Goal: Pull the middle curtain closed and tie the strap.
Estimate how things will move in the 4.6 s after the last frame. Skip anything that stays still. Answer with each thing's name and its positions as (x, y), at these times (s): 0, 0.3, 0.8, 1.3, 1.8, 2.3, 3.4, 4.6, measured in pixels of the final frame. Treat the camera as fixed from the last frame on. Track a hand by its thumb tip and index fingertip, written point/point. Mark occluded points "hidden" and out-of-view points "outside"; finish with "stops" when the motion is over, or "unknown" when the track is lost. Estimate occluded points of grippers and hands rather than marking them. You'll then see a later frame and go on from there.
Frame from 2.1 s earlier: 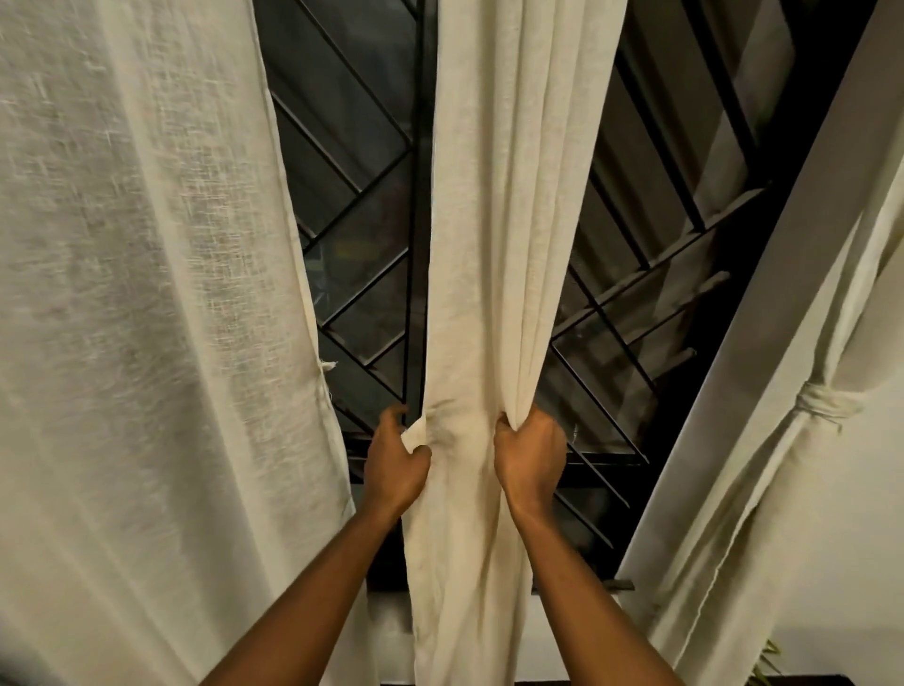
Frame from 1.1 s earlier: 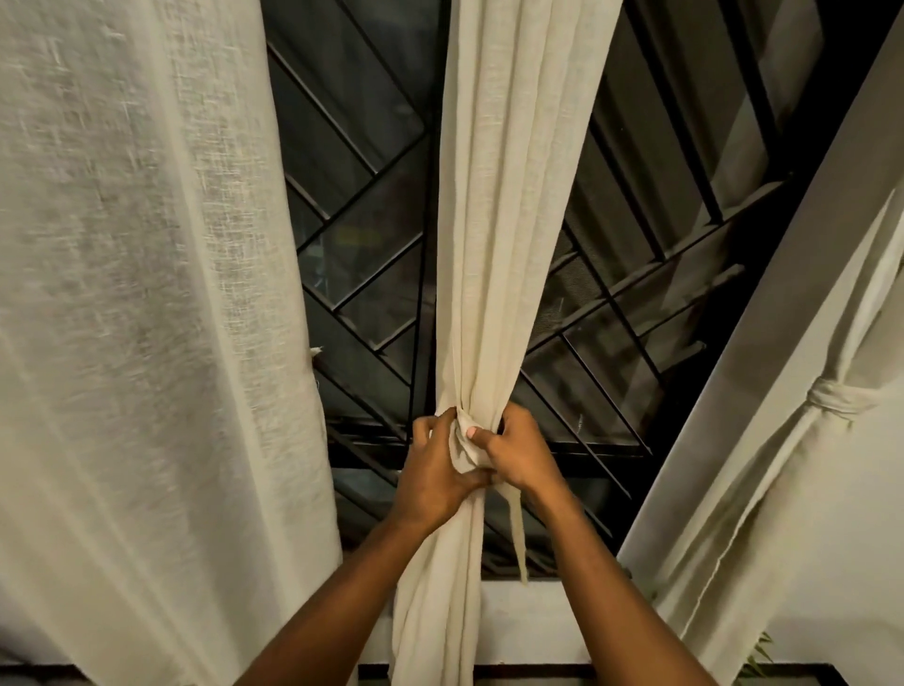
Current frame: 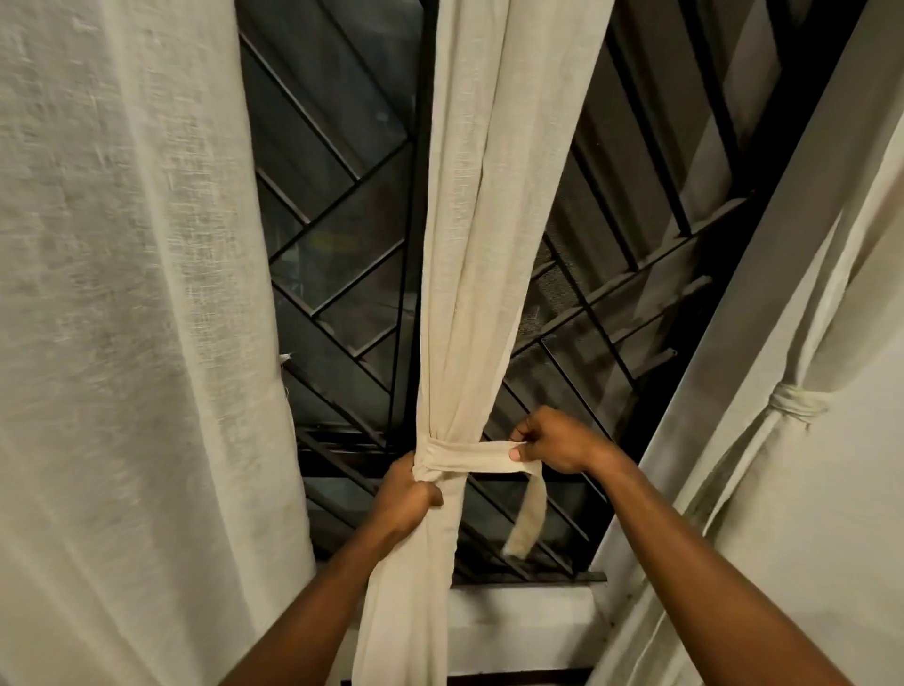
cream linen curtain: (463, 365) (483, 374) (482, 370) (500, 364) (491, 362) (464, 366) (459, 375) (485, 378)
cream fabric tie strap: (494, 457) (469, 466) (441, 457) (436, 451) (428, 438) (451, 456) (472, 466) (447, 460)
left hand: (440, 504)/(446, 457) (471, 518)/(472, 490) (476, 506)/(474, 473) (439, 477)/(410, 422) (408, 429)/(407, 445) (452, 454)/(471, 450) (455, 489)/(457, 464) (438, 474)/(428, 446)
right hand: (510, 457)/(508, 454) (485, 438)/(483, 428) (443, 481)/(439, 442) (455, 450)/(467, 419) (446, 462)/(476, 410) (434, 484)/(456, 439) (497, 445)/(529, 424) (462, 464)/(477, 437)

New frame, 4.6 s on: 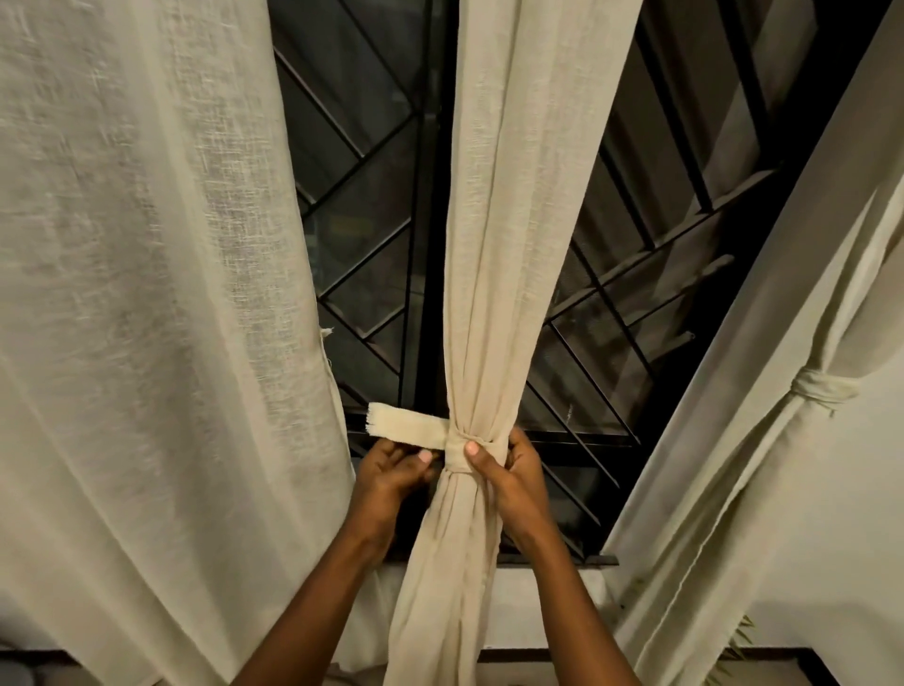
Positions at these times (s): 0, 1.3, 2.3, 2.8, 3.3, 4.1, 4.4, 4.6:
cream linen curtain: (489, 359) (478, 364) (469, 371) (450, 452) (453, 500) (454, 505) (478, 502) (470, 513)
cream fabric tie strap: (449, 441) (470, 463) (475, 422) stops
left hand: (439, 455)/(430, 427) (457, 468)/(468, 443) (443, 509)/(424, 479) (426, 565)/(411, 516) (449, 578)/(447, 551) (457, 583)/(437, 564) (418, 579)/(417, 575) (437, 596)/(433, 592)
right hand: (463, 445)/(480, 419) (477, 461)/(472, 452) (470, 489)/(488, 451) (450, 532)/(467, 518) (452, 548)/(462, 540) (464, 571)/(465, 555) (531, 549)/(530, 535) (514, 557)/(513, 543)

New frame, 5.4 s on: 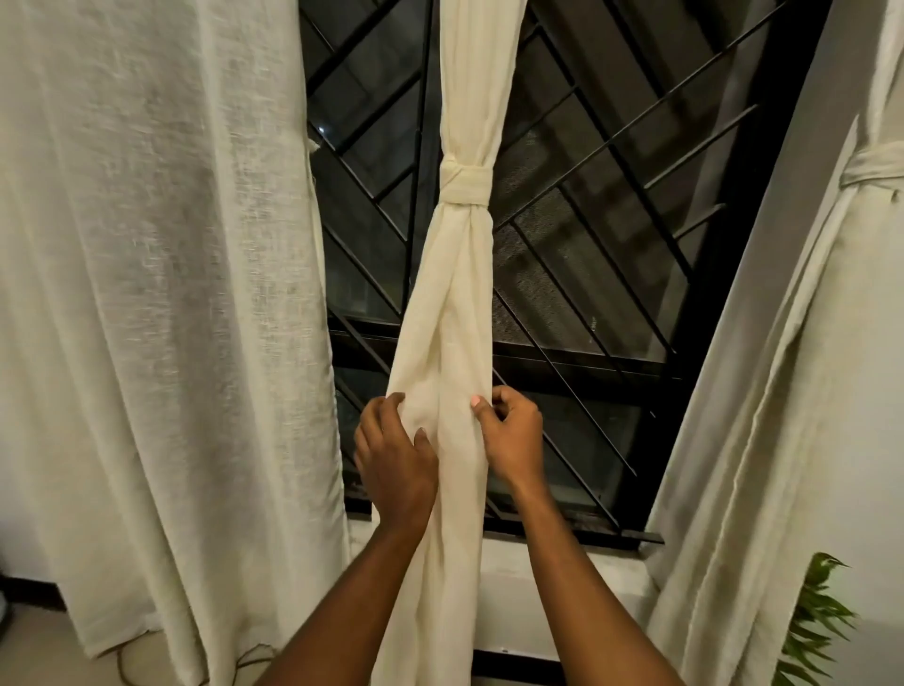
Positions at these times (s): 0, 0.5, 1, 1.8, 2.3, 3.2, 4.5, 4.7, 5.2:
cream linen curtain: (449, 311) (457, 316) (458, 312) (462, 319) (459, 320) (484, 324) (448, 321) (459, 302) (459, 312)
left hand: (423, 435)/(400, 398) (345, 414)/(342, 401) (429, 483)/(427, 474) (420, 481)/(413, 458) (509, 521)/(498, 467) (371, 460)/(363, 442) (442, 524)/(434, 537) (426, 525)/(416, 542) (435, 552)/(434, 556)
right hand: (475, 395)/(474, 398) (540, 400)/(539, 409) (485, 422)/(491, 414) (498, 434)/(498, 435) (487, 425)/(474, 435) (548, 442)/(554, 447) (407, 413)/(406, 392) (421, 353)/(427, 328) (408, 513)/(414, 509)

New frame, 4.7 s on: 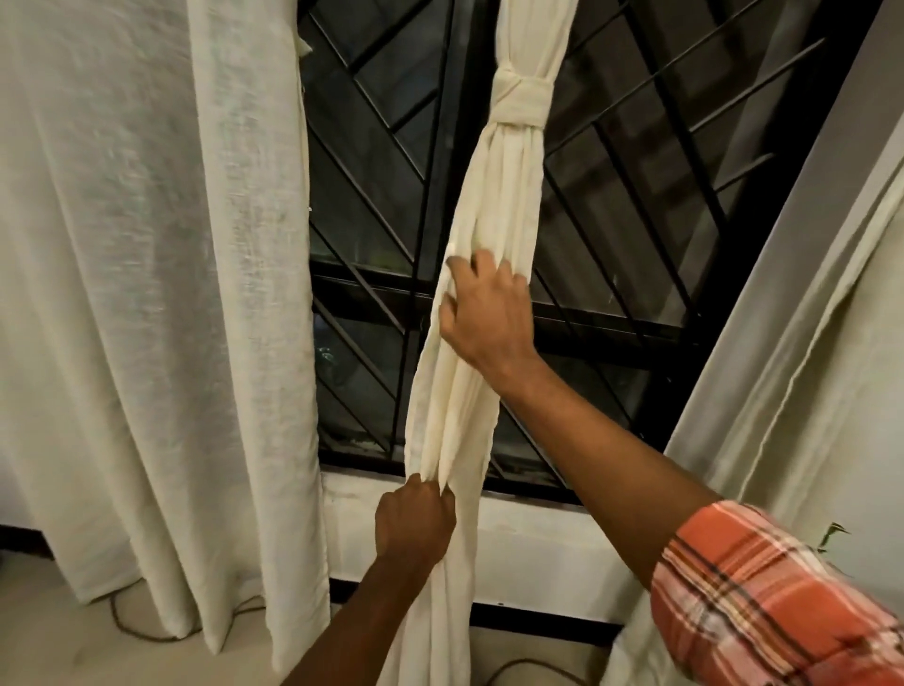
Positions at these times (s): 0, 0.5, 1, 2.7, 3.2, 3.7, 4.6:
cream linen curtain: (492, 240) (490, 252) (482, 303) (478, 454) (460, 436) (441, 480) (426, 538)
left hand: (444, 479)/(431, 496) (452, 506)/(449, 510) (454, 514)/(450, 521) outside/(402, 680) (419, 624)/(424, 601) (404, 658)/(409, 645) (409, 685)/outside
right hand: (449, 294)/(455, 267) (426, 466)/(431, 462) (439, 469)/(439, 472) (397, 676)/(396, 667) unknown

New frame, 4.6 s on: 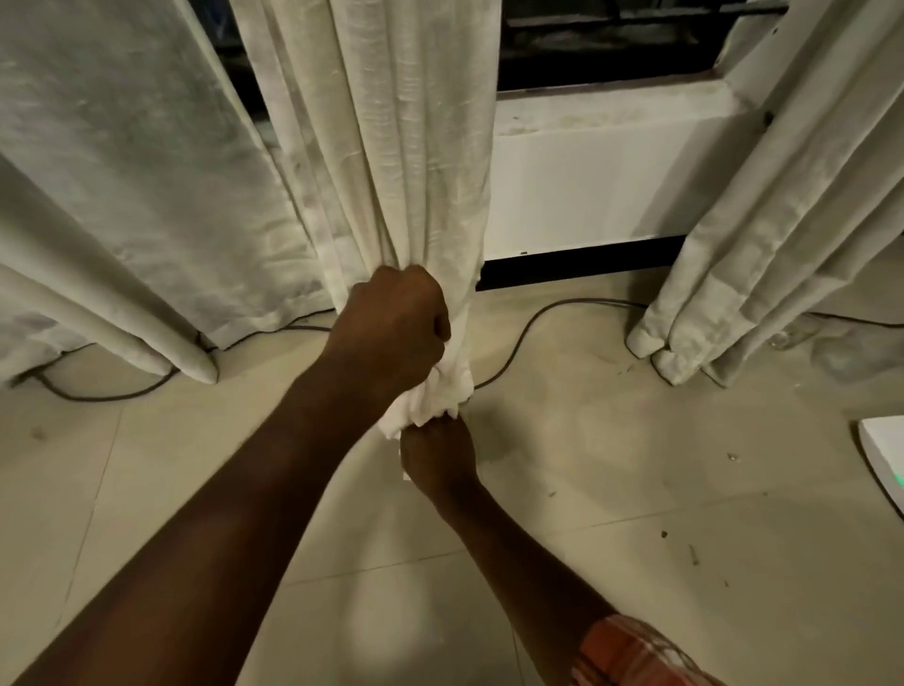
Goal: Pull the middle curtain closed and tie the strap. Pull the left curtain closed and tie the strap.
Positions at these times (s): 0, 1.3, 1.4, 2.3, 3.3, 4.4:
cream linen curtain: (403, 170) (405, 115) hidden hidden hidden hidden
left hand: (432, 329)/(448, 326) (412, 463)/(418, 437) (399, 466)/(404, 437) (221, 267)/(221, 187) unknown
right hand: (409, 449)/(408, 443) (476, 460)/(472, 424) (473, 461)/(471, 406) (363, 245)/(383, 135) unknown

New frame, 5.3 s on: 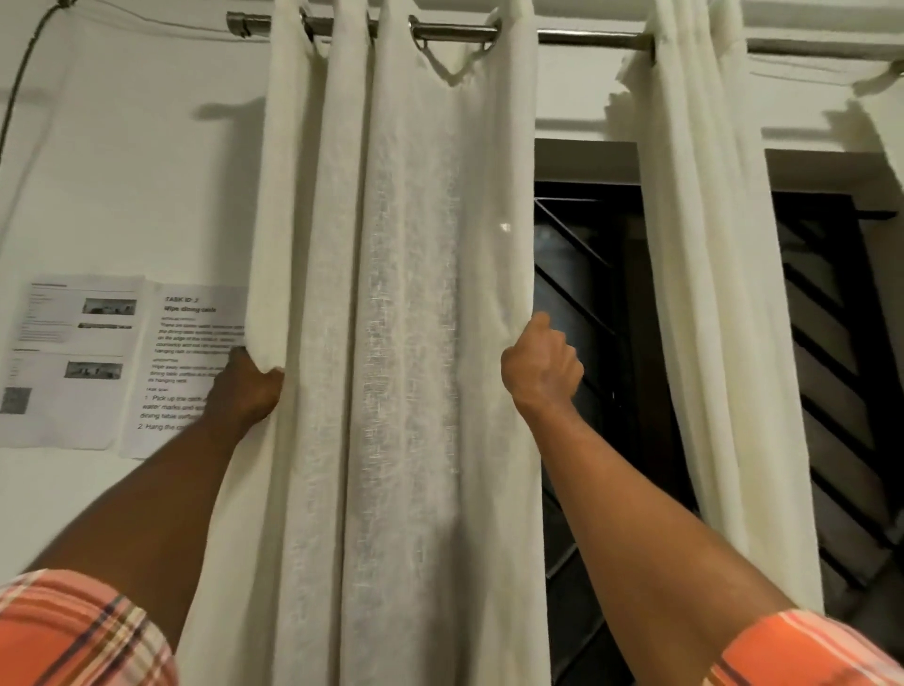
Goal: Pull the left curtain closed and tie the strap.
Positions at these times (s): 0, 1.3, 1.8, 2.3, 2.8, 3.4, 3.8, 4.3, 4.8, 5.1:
cream linen curtain: (395, 368) (425, 376) (318, 392) (397, 402) (382, 417) (370, 422) (360, 419) (348, 429) (353, 437) (378, 438)
left hand: (282, 369)/(248, 353) (374, 335)/(370, 352) (243, 356)/(232, 356) (414, 329)/(387, 296) (379, 344)/(367, 324) (372, 382)/(378, 357) (329, 402)/(306, 393) (389, 404)/(381, 391) (300, 413)/(235, 359) (376, 455)/(371, 399)
right hand: (531, 347)/(537, 332) (438, 300)/(448, 271) (375, 343)/(379, 313) (488, 347)/(492, 346) (467, 363)/(464, 366) (437, 355)/(432, 351) (423, 367)/(425, 361) (385, 340)/(394, 364) (419, 369)/(422, 371) (395, 373)/(401, 375)

